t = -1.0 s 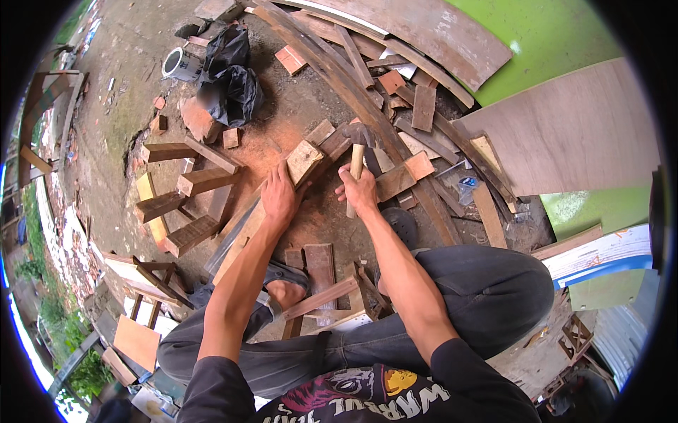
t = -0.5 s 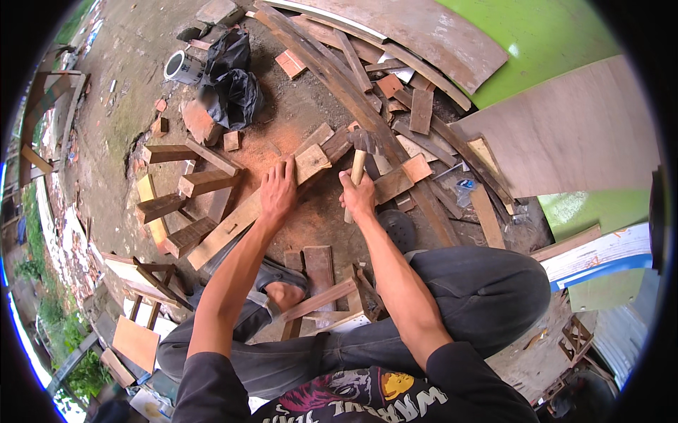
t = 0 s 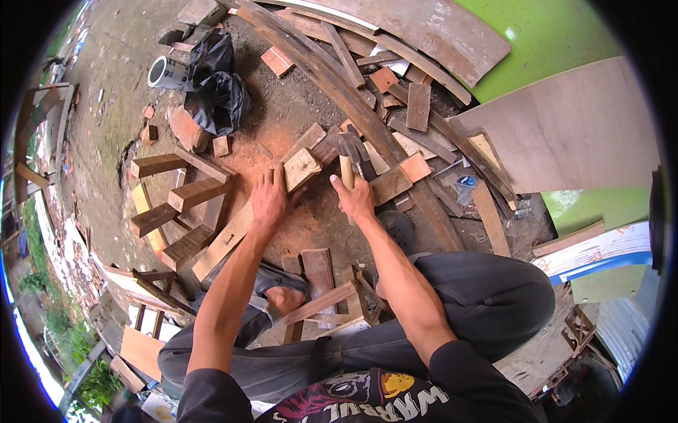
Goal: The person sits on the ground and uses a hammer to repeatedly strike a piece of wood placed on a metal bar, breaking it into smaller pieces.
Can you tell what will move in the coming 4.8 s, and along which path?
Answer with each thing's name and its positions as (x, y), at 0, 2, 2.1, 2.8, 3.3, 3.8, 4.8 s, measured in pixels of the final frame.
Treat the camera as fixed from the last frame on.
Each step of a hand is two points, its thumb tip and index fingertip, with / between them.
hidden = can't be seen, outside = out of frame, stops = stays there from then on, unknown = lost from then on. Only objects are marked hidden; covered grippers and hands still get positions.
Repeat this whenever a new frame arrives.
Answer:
claw hammer with wooden handle: (347, 169) (348, 179) (354, 178) (357, 180) (343, 169) (353, 168) (337, 172)
right hand: (332, 176)/(342, 190) (342, 192)/(347, 202) (346, 193)/(350, 204) (344, 194)/(349, 207) (332, 184)/(340, 195) (340, 185)/(344, 193) (331, 189)/(337, 201)

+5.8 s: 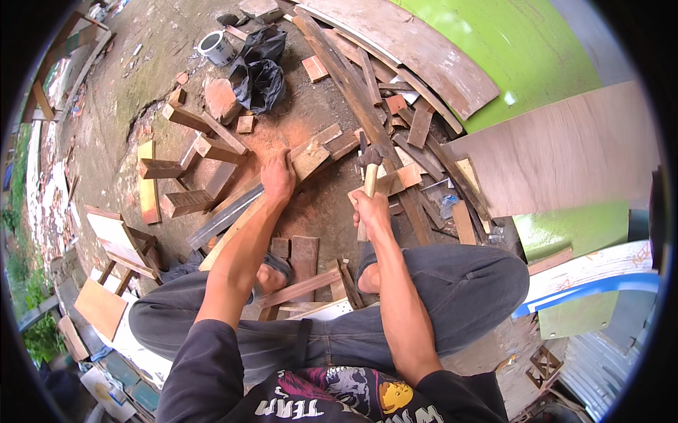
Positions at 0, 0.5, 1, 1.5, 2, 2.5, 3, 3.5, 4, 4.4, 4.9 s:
claw hammer with wooden handle: (370, 182) (363, 180) (364, 192) (370, 185) (361, 170) (367, 177) (362, 165) (357, 162) (345, 151) (350, 138) (359, 155)
light wooden plank with nails: (261, 204) (257, 202) (265, 210) (266, 206) (268, 203) (263, 204) (257, 203) (250, 195) (248, 197) (252, 202) (253, 201)
left hand: (296, 158)/(290, 153) (309, 175)/(299, 147) (303, 181)/(305, 153) (301, 183)/(305, 154) (302, 185)/(303, 153) (303, 188)/(296, 153) (302, 182)/(295, 160) (289, 175)/(289, 149) (287, 162)/(281, 149) (301, 174)/(284, 160) (304, 179)/(289, 157)
right hand: (355, 192)/(357, 201) (349, 189)/(354, 198) (346, 187)/(353, 192) (353, 181)/(358, 187) (356, 175)/(360, 177) (357, 188)/(358, 199) (351, 177)/(355, 189) (341, 171)/(347, 173) (331, 159)/(338, 155) (333, 146)/(341, 156) (343, 162)/(350, 167)

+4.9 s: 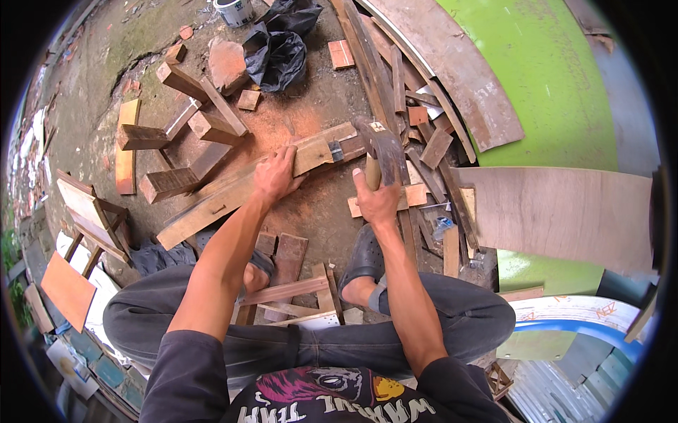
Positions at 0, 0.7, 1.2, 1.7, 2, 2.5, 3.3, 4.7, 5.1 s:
claw hammer with wooden handle: (375, 168) (377, 142) (375, 155) (371, 178) (362, 175) (369, 179) (359, 186) (354, 189) (364, 191)
light wooden plank with nails: (244, 191) (243, 190) (245, 190) (247, 189) (246, 186) (242, 187) (242, 186) (245, 177) (238, 178)
left hand: (304, 176)/(292, 148) (298, 179)/(289, 151) (298, 179)/(289, 151) (298, 181)/(287, 151) (300, 177)/(285, 150) (302, 168)/(296, 151) (295, 174)/(290, 159) (303, 164)/(291, 140) (302, 168)/(295, 128)
right hand: (356, 173)/(362, 178) (356, 149)/(359, 160) (361, 158)/(366, 164) (353, 171)/(355, 178) (351, 186)/(351, 198) (354, 188)/(353, 199) (347, 182)/(349, 188) (339, 191)/(335, 202) (350, 195)/(350, 208)

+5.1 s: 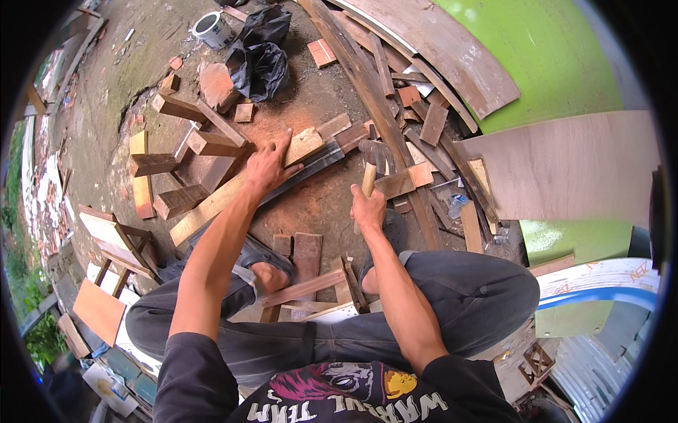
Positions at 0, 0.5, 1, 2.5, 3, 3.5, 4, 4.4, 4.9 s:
claw hammer with wooden handle: (369, 179) (366, 183) (354, 167) (370, 152) (380, 178) (369, 175) (360, 178) (366, 165) (363, 164)
light wooden plank with nails: (245, 184) (258, 204) (261, 202) (261, 200) (259, 206) (256, 201) (255, 197) stops
left hand: (303, 166)/(291, 130) (312, 172)/(297, 141) (308, 180)/(295, 154) (312, 175)/(294, 150) (311, 181)/(308, 163) (303, 184)/(300, 157) (301, 182)/(294, 161) (302, 180)/(293, 159) (308, 176)/(291, 157)
right hand: (355, 185)/(357, 198) (356, 191)/(364, 191) (356, 176)/(362, 172) (362, 158)/(368, 163) (371, 187)/(375, 196) (358, 185)/(365, 194) (352, 184)/(359, 186) (357, 173)/(364, 179) (352, 172)/(356, 185)

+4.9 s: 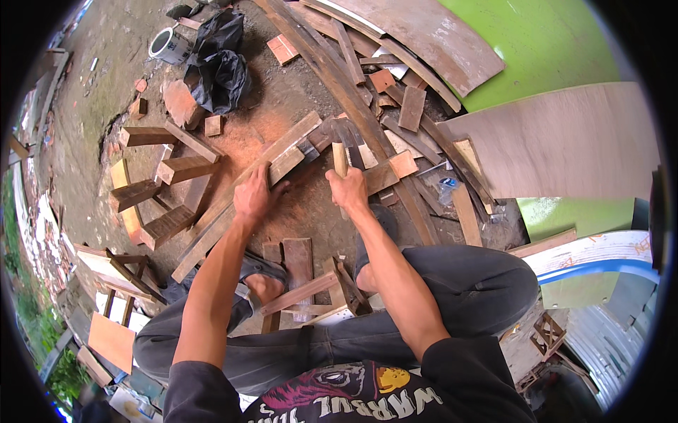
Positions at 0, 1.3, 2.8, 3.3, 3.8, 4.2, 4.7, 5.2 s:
claw hammer with wooden handle: (340, 161) (349, 175) (341, 180) (334, 185) (366, 171) (352, 171) (348, 175) (334, 177)
right hand: (329, 172)/(335, 184) (333, 184)/(339, 189) (333, 190)/(339, 198) (338, 181)/(342, 185) (350, 183)/(349, 192) (335, 186)/(339, 195) (331, 189)/(335, 198) (328, 188)/(336, 193)

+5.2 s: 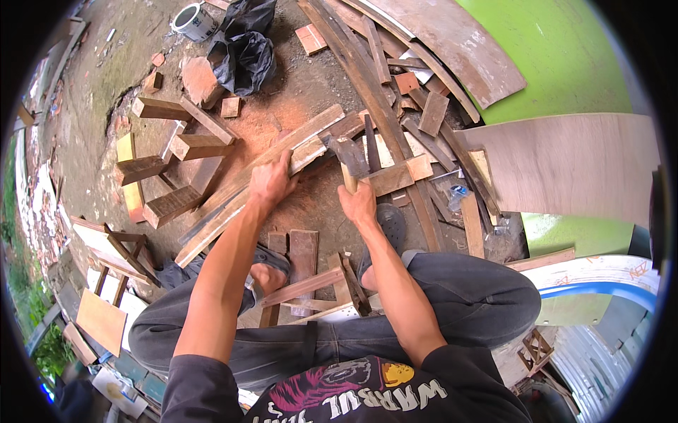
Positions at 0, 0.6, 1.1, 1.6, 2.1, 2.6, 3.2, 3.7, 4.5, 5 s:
claw hammer with wooden handle: (349, 173) (354, 164) (363, 136) (368, 148) (363, 203) (374, 197) (376, 185) (365, 181) (380, 165) (362, 164)
left hand: (297, 176)/(287, 155) (294, 179)/(285, 157) (290, 183)/(289, 158) (296, 184)/(290, 158) (301, 171)/(286, 152) (303, 173)/(291, 149) (311, 165)/(293, 135) (311, 166)/(292, 134) (303, 171)/(286, 145) (304, 174)/(287, 149)
right hand: (342, 184)/(349, 190) (340, 176)/(347, 186) (351, 155)/(356, 170) (356, 168)/(359, 181) (351, 217)/(355, 226) (358, 212)/(361, 220) (358, 195)/(360, 204) (347, 182)/(348, 191) (359, 164)/(361, 177) (348, 168)/(356, 179)

